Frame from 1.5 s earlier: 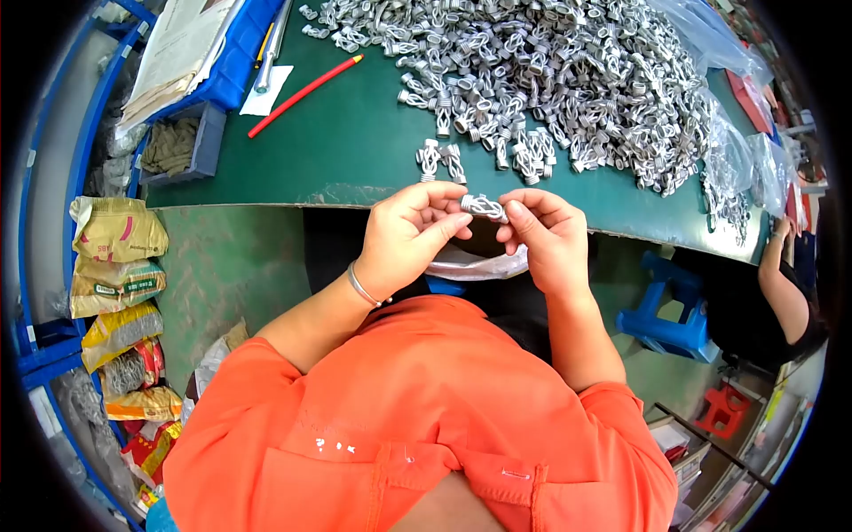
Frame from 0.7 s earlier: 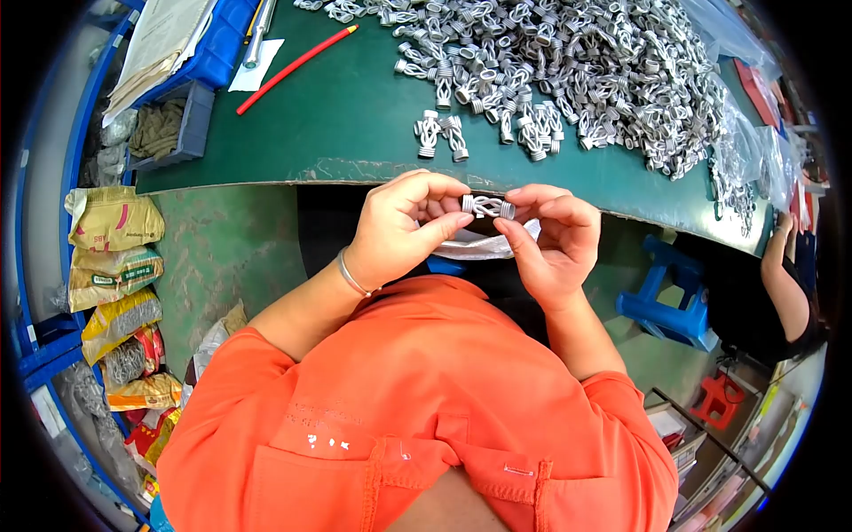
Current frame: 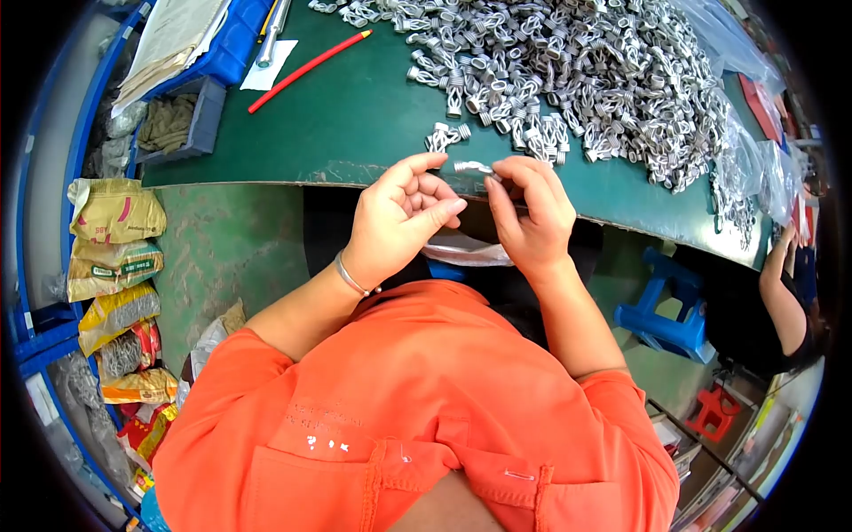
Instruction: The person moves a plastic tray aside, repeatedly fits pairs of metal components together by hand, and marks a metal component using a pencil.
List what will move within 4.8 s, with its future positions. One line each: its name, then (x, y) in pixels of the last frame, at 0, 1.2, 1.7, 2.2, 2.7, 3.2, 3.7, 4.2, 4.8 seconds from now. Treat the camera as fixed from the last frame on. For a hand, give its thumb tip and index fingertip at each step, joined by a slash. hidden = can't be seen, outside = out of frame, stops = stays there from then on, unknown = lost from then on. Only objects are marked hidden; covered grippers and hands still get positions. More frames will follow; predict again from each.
silver openwork metal component: hidden (541, 154) (498, 195) (493, 215) (498, 211) (498, 215) hidden hidden hidden
silver openwork metal component: hidden hidden (547, 153) (547, 153) (547, 153) (547, 153) (547, 162) (520, 186) (521, 212)
silver openwork metal component: (438, 141) (438, 141) (438, 141) (438, 141) (438, 141) (438, 141) (483, 145) stops
silver openwork metal component: (454, 134) (454, 134) (454, 134) (454, 134) (454, 134) (454, 134) (502, 146) stops
left hand: (453, 203)/(448, 162) (467, 231)/(471, 214) (470, 209)/(475, 175) (479, 224)/(483, 201) (483, 224)/(480, 195) (471, 221)/(475, 198) (466, 166)/(480, 139) (497, 198)/(501, 170) (498, 224)/(497, 201)
right hand: (493, 179)/(501, 167) (539, 185)/(555, 173) (509, 211)/(523, 197) (507, 223)/(515, 208) (504, 226)/(540, 206) (511, 227)/(538, 215) (536, 168)/(545, 156) (551, 185)/(539, 174) (530, 230)/(577, 212)

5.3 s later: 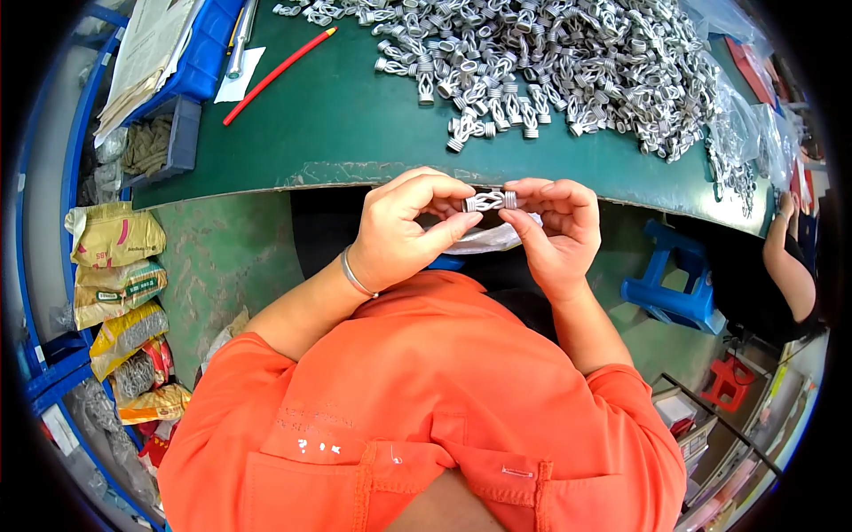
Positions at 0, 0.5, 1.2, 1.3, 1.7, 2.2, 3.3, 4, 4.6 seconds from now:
silver openwork metal component: (461, 133) (461, 133) (500, 161) (507, 165) (508, 180) (495, 189) (477, 195) hidden hidden
silver openwork metal component: (478, 129) (478, 129) (475, 133) (462, 131) (456, 131) (456, 131) (456, 131) (479, 148) (520, 174)
left hand: (470, 217)/(469, 191) (459, 203)/(461, 181) (455, 158)/(461, 147) (453, 153)/(456, 141) (474, 187)/(479, 160) (474, 209)/(478, 178) (448, 209)/(448, 196) (453, 158)/(452, 149) (492, 188)/(498, 158)
right hand: (504, 214)/(544, 187) (503, 153)/(504, 130) (521, 162)/(523, 159) (527, 163)/(525, 164) (538, 162)/(520, 175) (503, 204)/(517, 184) (495, 210)/(500, 200) (504, 157)/(496, 138) (536, 196)/(565, 179)

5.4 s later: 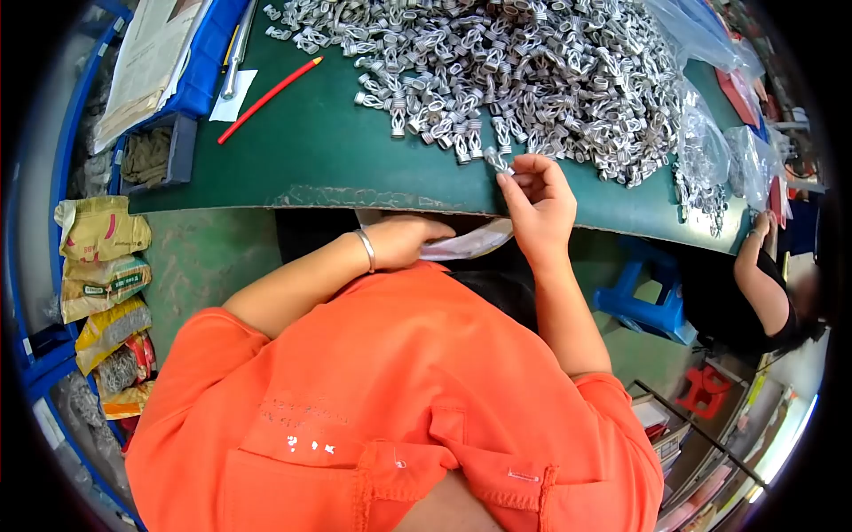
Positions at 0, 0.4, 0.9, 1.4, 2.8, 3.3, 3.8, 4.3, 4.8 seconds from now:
silver openwork metal component: (499, 162) (474, 186) (456, 210) hidden hidden hidden hidden hidden hidden
silver openwork metal component: hidden (459, 145) (459, 145) (459, 145) (444, 227) hidden hidden hidden hidden
silver openwork metal component: hidden (473, 139) (473, 139) (473, 139) (473, 139) (458, 140) (447, 201) (441, 230) hidden
left hand: (425, 246)/(453, 234) (383, 260)/(390, 263) (432, 263)/(442, 218) (416, 242)/(420, 226) (421, 235)/(426, 215) (419, 227)/(425, 210) (428, 209)/(431, 192) (421, 236)/(428, 215) (419, 230)/(430, 215)
right hand: (501, 175)/(514, 162) (489, 204)/(490, 186) (471, 222)/(501, 197) (481, 191)/(485, 183) (467, 238)/(481, 227) (457, 166)/(462, 149) (467, 205)/(464, 192) (461, 243)/(467, 236) (497, 156)/(509, 147)

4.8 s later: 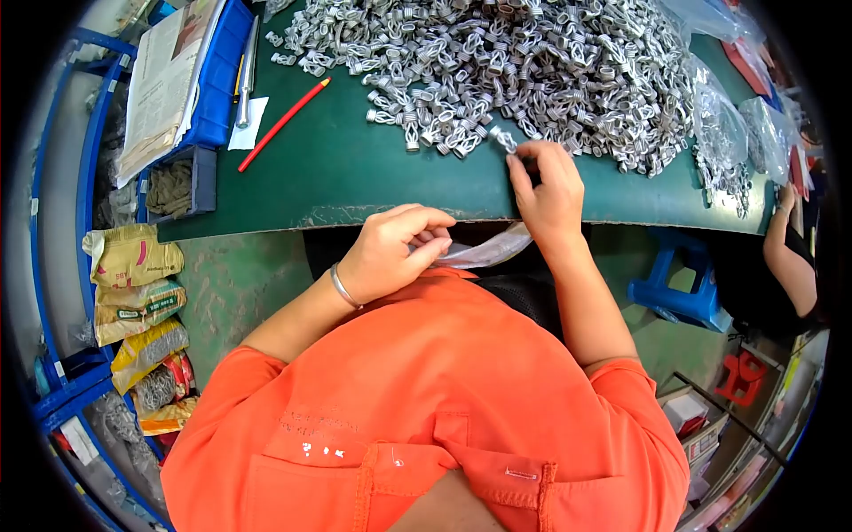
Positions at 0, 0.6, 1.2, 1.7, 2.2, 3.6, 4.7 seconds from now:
silver openwork metal component: (505, 140) (462, 221) (451, 246) hidden hidden hidden hidden
silver openwork metal component: hidden hidden hidden hidden (477, 186) (484, 224) (452, 240)
left hand: (441, 241)/(451, 225) (448, 229)/(450, 211) (432, 253)/(433, 238) (431, 146)/(429, 125) (441, 180)/(433, 150) (464, 234)/(470, 213) (437, 242)/(439, 235)
right hand: (512, 160)/(523, 149) (478, 227)/(478, 214) (465, 256)/(477, 250) (450, 142)/(447, 118) (491, 178)/(496, 163) (541, 244)/(531, 229) (510, 200)/(506, 188)

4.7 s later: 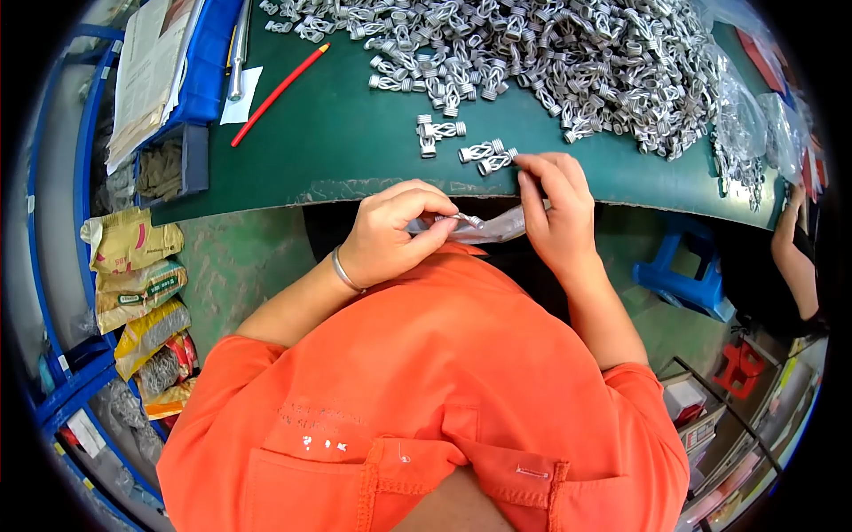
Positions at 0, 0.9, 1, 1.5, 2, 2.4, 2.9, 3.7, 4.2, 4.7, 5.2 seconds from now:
silver openwork metal component: (498, 161) (498, 161) (498, 162) (486, 195) (489, 207) hidden hidden hidden hidden hidden hidden
silver openwork metal component: (481, 152) (481, 152) (481, 152) (481, 152) (481, 152) (481, 152) (479, 182) (477, 212) hidden hidden hidden
silver openwork metal component: (446, 130) (446, 130) (446, 130) (446, 130) (446, 130) (446, 130) (446, 130) (446, 130) (444, 130) (462, 181) (472, 196)
left hand: (448, 220)/(450, 212) (454, 222)/(455, 210) (454, 217)/(455, 204) (460, 205)/(464, 179) (466, 223)/(469, 197) (451, 214)/(453, 197) (458, 199)/(460, 176) (455, 225)/(458, 210) (443, 202)/(442, 188) (440, 190)/(441, 168) (450, 216)/(447, 187)
right hand: (528, 176)/(525, 163) (523, 164)/(525, 148) (518, 164)/(524, 145) (505, 204)/(508, 189) (501, 222)/(525, 210) (503, 191)/(510, 178) (492, 185)/(504, 173) (498, 224)/(511, 219) (464, 137)/(465, 119) (479, 192)/(485, 172) (493, 205)/(502, 184)

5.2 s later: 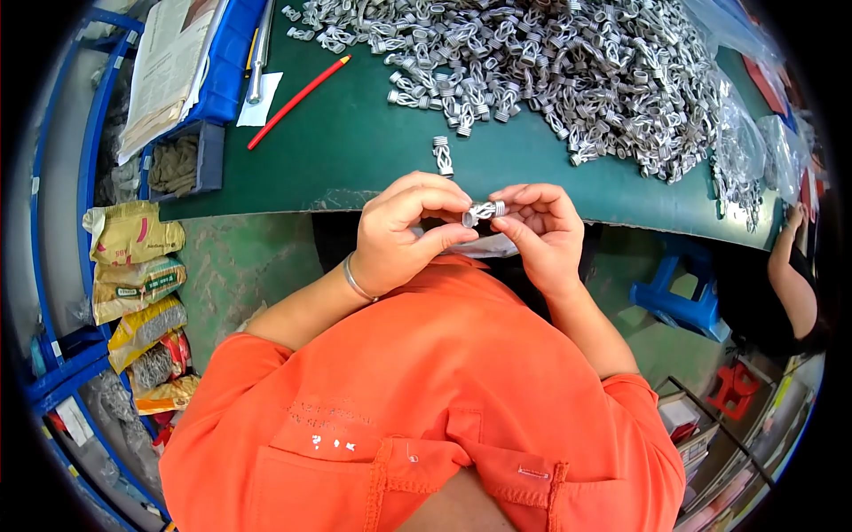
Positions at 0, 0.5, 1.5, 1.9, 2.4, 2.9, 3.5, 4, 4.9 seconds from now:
silver openwork metal component: (442, 156) (442, 156) (469, 215) hidden hidden hidden hidden hidden hidden
silver openwork metal component: hidden hidden hidden hidden hidden hidden (516, 177) (500, 223) hidden
bunch of silver metal components: hidden hidden (448, 95) (448, 95) (455, 98) (485, 135) (487, 125) stops
left hand: (461, 230)/(461, 203) (448, 203)/(444, 185) (448, 231)/(451, 223) (435, 194)/(439, 179) (449, 151)/(447, 106) (449, 168)/(446, 142) (489, 197)/(492, 166) (486, 233)/(491, 208) (461, 235)/(464, 221)
right hand: (502, 222)/(512, 203) (487, 235)/(491, 225) (488, 227)/(487, 218) (476, 197)/(469, 177) (460, 170)/(453, 122) (542, 167)/(547, 145) (535, 194)/(547, 181) (512, 229)/(511, 213) (507, 210)/(521, 202)

